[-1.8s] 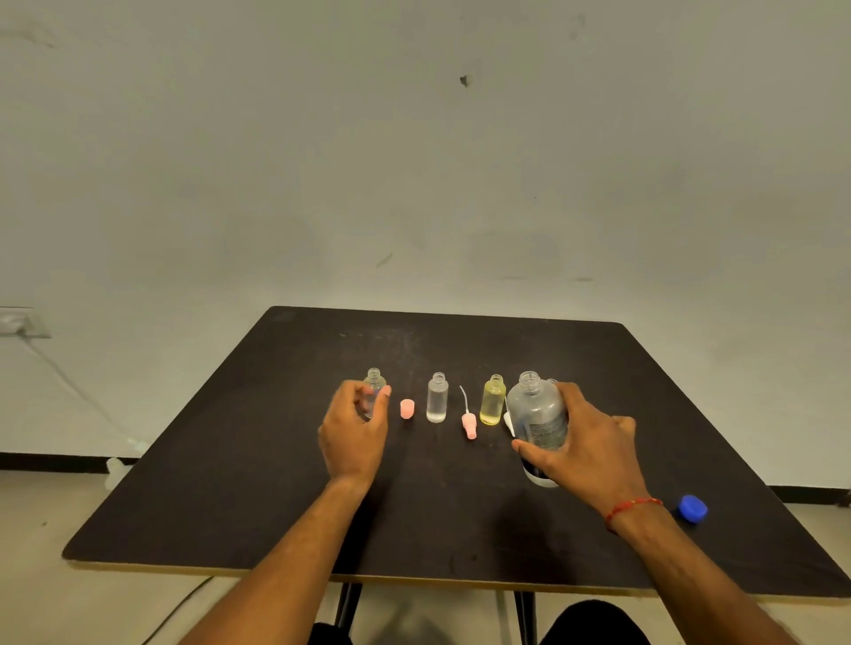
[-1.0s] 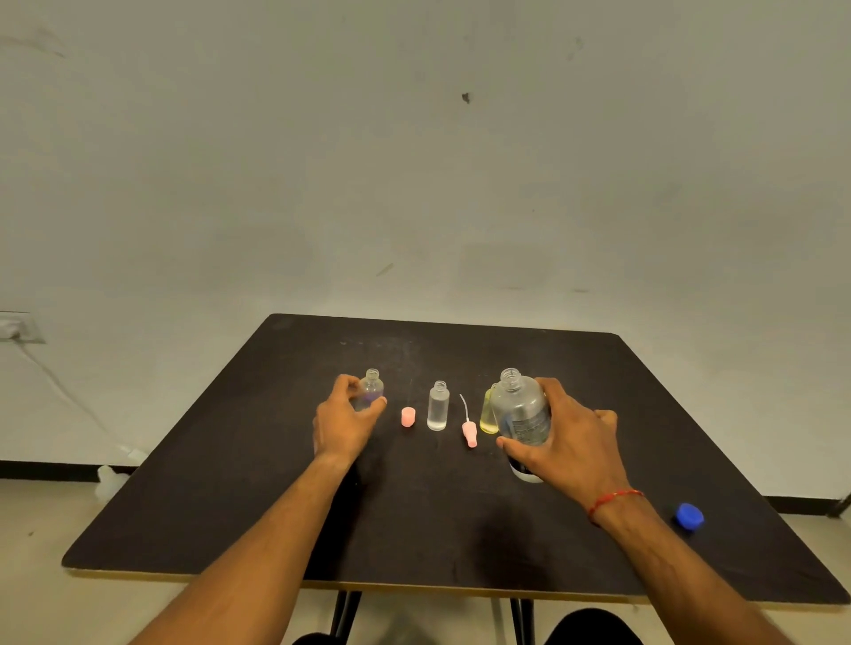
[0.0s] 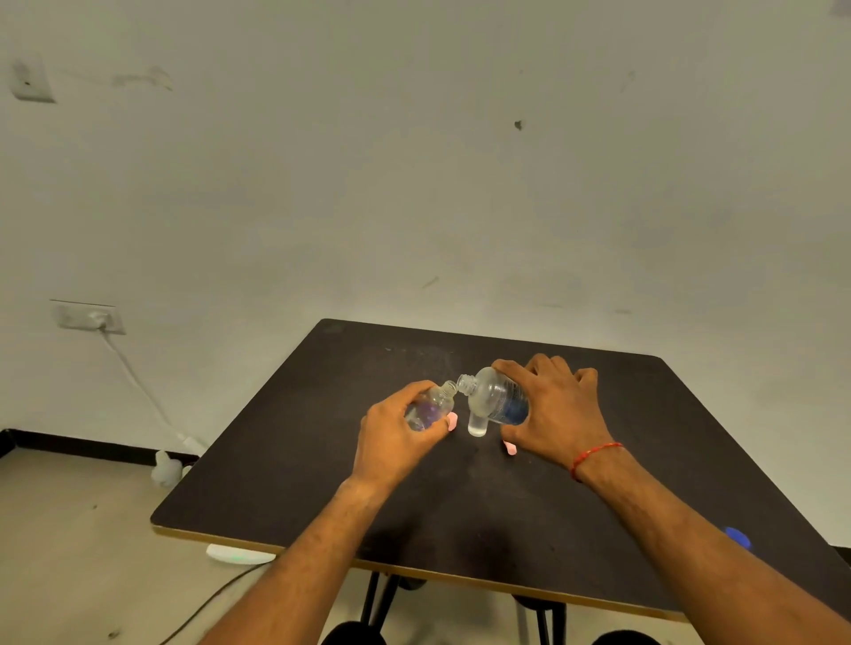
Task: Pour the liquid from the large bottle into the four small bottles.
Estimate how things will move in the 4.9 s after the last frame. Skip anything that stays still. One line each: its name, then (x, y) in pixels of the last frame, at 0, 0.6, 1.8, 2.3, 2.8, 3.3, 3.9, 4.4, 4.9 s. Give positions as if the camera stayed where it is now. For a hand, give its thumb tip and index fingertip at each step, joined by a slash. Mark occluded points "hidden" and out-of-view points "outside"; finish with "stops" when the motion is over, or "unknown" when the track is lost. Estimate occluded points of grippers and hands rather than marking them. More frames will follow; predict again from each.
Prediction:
large clear plastic bottle: (505, 399) (508, 392) (508, 385) (508, 384) (508, 384) (509, 384) (511, 387) (513, 401) (558, 424)
small bottle with purple label: (431, 407) (432, 411) (432, 413) (431, 412) (432, 414) (434, 415) (437, 416) (438, 406) (404, 403)
left hand: (452, 415)/(434, 383) (453, 420)/(440, 388) (452, 419)/(436, 388) (453, 419)/(435, 388) (452, 422)/(437, 390) (454, 423)/(440, 392) (457, 426)/(442, 392) (457, 415)/(436, 383) (418, 405)/(401, 389)
right hand: (495, 422)/(496, 362) (507, 413)/(490, 355) (510, 405)/(482, 351) (506, 405)/(481, 348) (508, 406)/(480, 350) (511, 405)/(482, 349) (518, 409)/(488, 354) (499, 422)/(516, 376) (531, 430)/(564, 392)

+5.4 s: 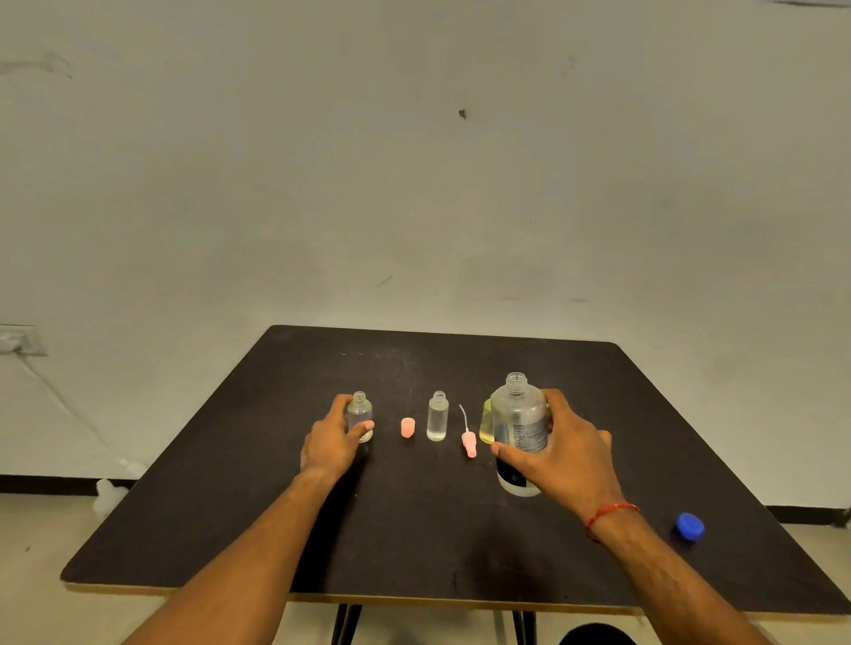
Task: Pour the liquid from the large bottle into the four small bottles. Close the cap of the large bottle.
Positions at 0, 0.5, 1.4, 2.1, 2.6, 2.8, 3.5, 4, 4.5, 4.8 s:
large clear plastic bottle: (520, 434) (529, 437) (613, 457) (659, 465) stops
blue bottle cap: (689, 525) (689, 525) (689, 525) (689, 525) (689, 525) (689, 525) (697, 511) (695, 422) (685, 426) (686, 425)
left hand: (369, 421)/(355, 400) (360, 417)/(334, 394) (567, 476)/(564, 447) (632, 500)/(616, 453) (671, 506)/(638, 451) (678, 509)/(647, 453) (678, 509)/(646, 454) (682, 509)/(649, 455) stops
right hand: (492, 442)/(526, 398) (501, 444)/(535, 404) (583, 470)/(618, 426) (631, 476)/(669, 436) (647, 491)/(691, 444) (668, 528)/(694, 486) (679, 519)/(688, 499) (680, 429)/(693, 411) (656, 427)/(683, 419) (665, 423)/(680, 397)

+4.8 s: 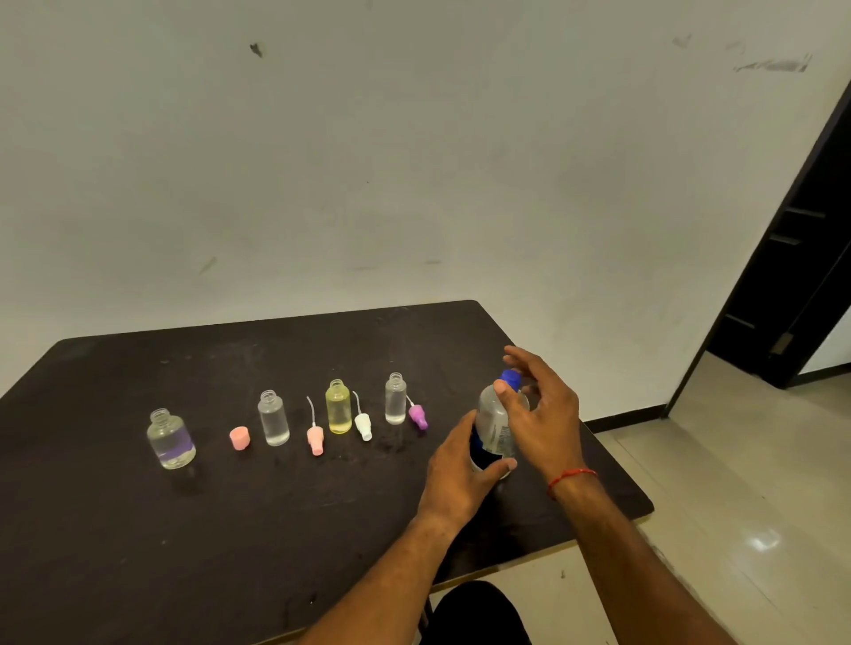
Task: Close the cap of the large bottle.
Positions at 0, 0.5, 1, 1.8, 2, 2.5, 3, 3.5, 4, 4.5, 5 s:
right hand: (492, 382)/(504, 353) (488, 382)/(509, 357) (493, 383)/(505, 367) (506, 389)/(508, 357) (499, 388)/(508, 367) (493, 387)/(505, 370) (501, 386)/(505, 366) (503, 387)/(506, 366) (504, 388)/(502, 365) (484, 386)/(503, 354) (483, 388)/(509, 374)

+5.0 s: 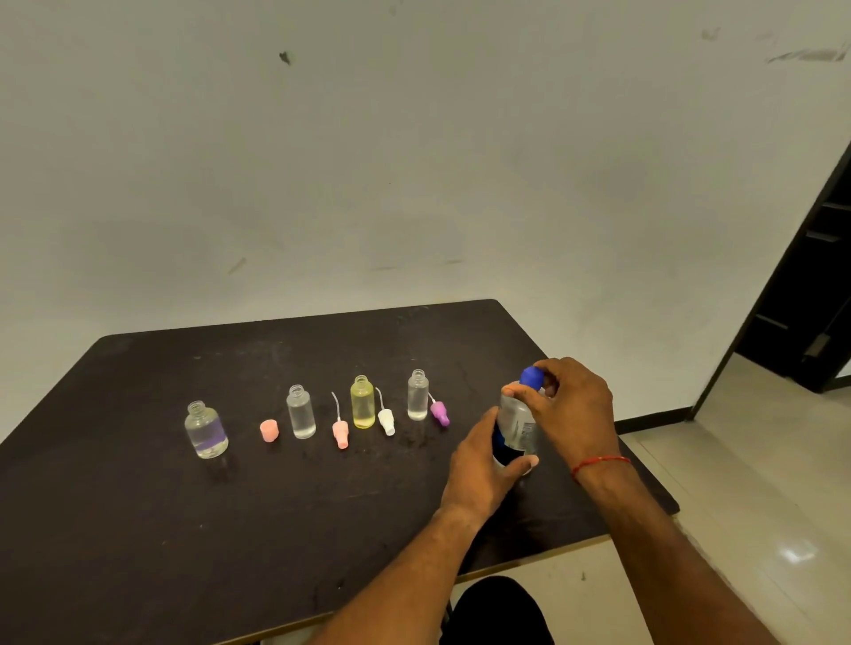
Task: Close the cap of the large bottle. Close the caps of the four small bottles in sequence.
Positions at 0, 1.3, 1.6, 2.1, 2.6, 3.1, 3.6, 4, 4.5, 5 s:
purple spray cap with tube: (440, 412) (440, 412) (440, 412) (440, 412) (438, 406) (455, 354) (460, 347) (442, 359) stops
left hand: (537, 457)/(515, 415) (539, 456)/(517, 418) (522, 454)/(477, 406) (418, 410)/(406, 396) (430, 398)/(423, 391) (428, 398)/(420, 392) (434, 399)/(427, 386) (440, 399)/(427, 380) stops
right hand: (505, 384)/(531, 371) (515, 378)/(526, 363) (512, 390)/(538, 353) (432, 430)/(436, 406) (440, 407)/(438, 417) (456, 358)/(454, 344) (464, 357)/(452, 340) (440, 370)/(431, 349) (437, 367)/(436, 357) (421, 370)/(440, 367)

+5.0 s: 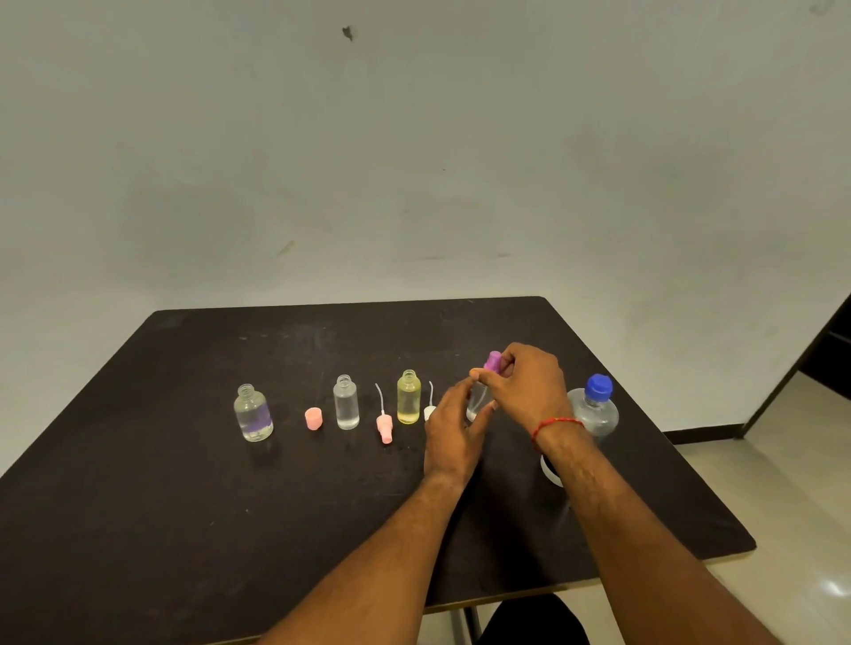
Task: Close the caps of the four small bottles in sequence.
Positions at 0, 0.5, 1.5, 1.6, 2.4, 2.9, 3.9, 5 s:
left hand: (493, 399)/(477, 379) (494, 401)/(479, 380) (492, 399)/(482, 383) (493, 401)/(484, 383) (495, 400)/(482, 381) (493, 398)/(483, 382) (497, 401)/(486, 393) (461, 416)/(452, 405)
right hand: (474, 370)/(493, 367) (478, 368)/(494, 348) (478, 370)/(498, 346) (482, 375)/(497, 341) (481, 371)/(496, 350) (476, 372)/(495, 349) (483, 379)/(484, 363) (483, 382)/(491, 364)

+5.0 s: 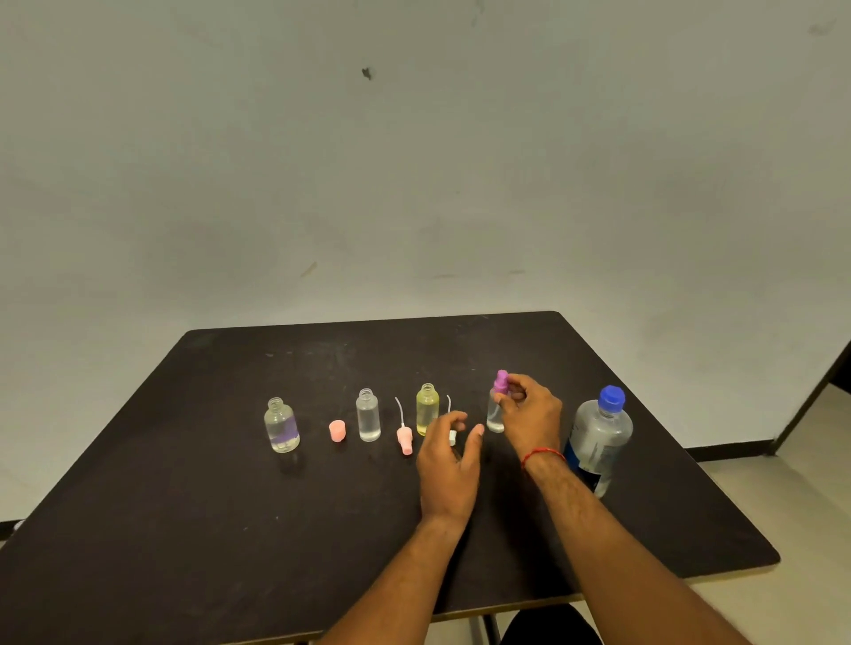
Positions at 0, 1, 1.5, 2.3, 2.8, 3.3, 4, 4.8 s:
small yellow spray bottle: (427, 408) (426, 408) (429, 410) (443, 416) stops
white spray cap with tube: (452, 436) (447, 429) (481, 390) (449, 384) stops
left hand: (478, 427)/(469, 417) (433, 406)/(410, 389) (440, 411)/(427, 396) (456, 417)/(441, 399) stops
right hand: (499, 395)/(506, 378) (439, 426)/(447, 428) (475, 395)/(476, 378) (455, 396)/(447, 378) (444, 402)/(447, 385) (439, 398)/(455, 392) (431, 400)/(455, 371) (447, 404)/(449, 377)

